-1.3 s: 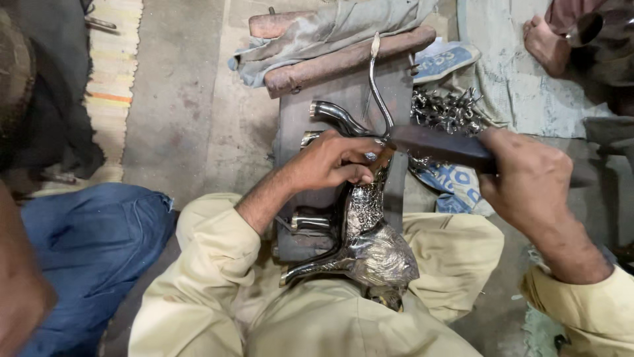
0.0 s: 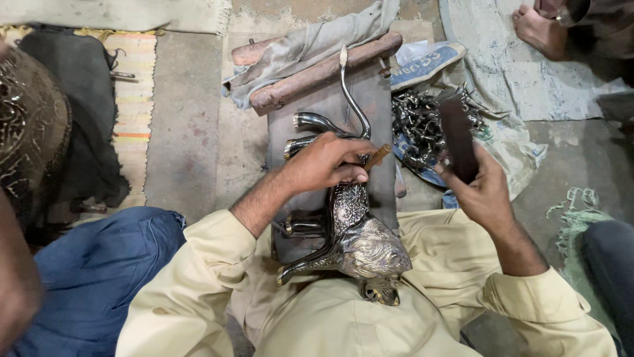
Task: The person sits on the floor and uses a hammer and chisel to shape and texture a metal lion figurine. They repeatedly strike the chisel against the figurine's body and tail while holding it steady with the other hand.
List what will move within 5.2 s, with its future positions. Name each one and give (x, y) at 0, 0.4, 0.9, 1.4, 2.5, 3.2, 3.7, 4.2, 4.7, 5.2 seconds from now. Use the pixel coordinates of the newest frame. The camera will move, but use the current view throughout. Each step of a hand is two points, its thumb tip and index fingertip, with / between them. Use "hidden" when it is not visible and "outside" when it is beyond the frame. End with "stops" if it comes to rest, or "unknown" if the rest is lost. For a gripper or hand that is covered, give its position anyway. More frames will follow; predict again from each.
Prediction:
dark wooden mallet stick: (460, 145) (455, 145) (458, 165) (455, 171) (457, 147) (444, 138) (440, 122) (458, 140) (443, 138) (443, 132)
small brown chisel: (374, 160) (369, 165) (368, 163) (357, 166) (357, 161) (348, 160) (352, 158) (354, 160) (348, 161) (349, 162)
left hand: (368, 180)/(378, 148) (361, 183)/(372, 156) (357, 183)/(370, 156) (353, 183)/(359, 154) (347, 178)/(355, 152) (343, 177)/(349, 148) (346, 176)/(353, 146) (347, 176)/(357, 149) (340, 174)/(348, 148) (339, 173)/(351, 150)
right hand: (433, 168)/(444, 153) (449, 173)/(451, 146) (454, 171)/(461, 151) (451, 180)/(452, 152) (453, 159)/(449, 131) (446, 155)/(449, 130) (445, 147)/(445, 117) (455, 151)/(448, 126) (444, 153)/(442, 125) (450, 149)/(437, 119)

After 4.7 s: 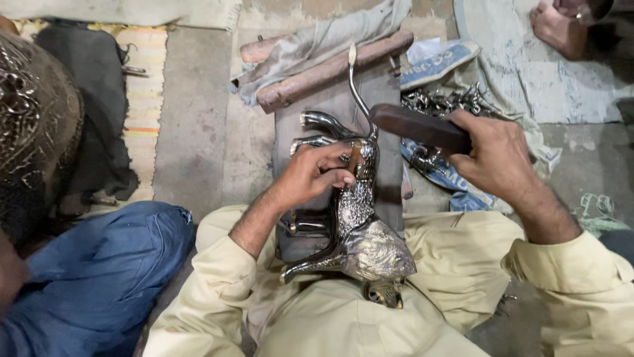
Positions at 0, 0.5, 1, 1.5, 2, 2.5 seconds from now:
dark wooden mallet stick: (449, 136) (448, 130) (443, 122) (463, 131) (446, 145) (455, 124)
small brown chisel: (354, 160) (355, 161) (359, 157) (360, 159) (348, 147) (359, 161)
right hand: (450, 151)/(447, 122) (455, 147)/(442, 117) (445, 138)/(451, 115) (459, 139)/(450, 116) (443, 165)/(448, 143) (451, 141)/(456, 115)

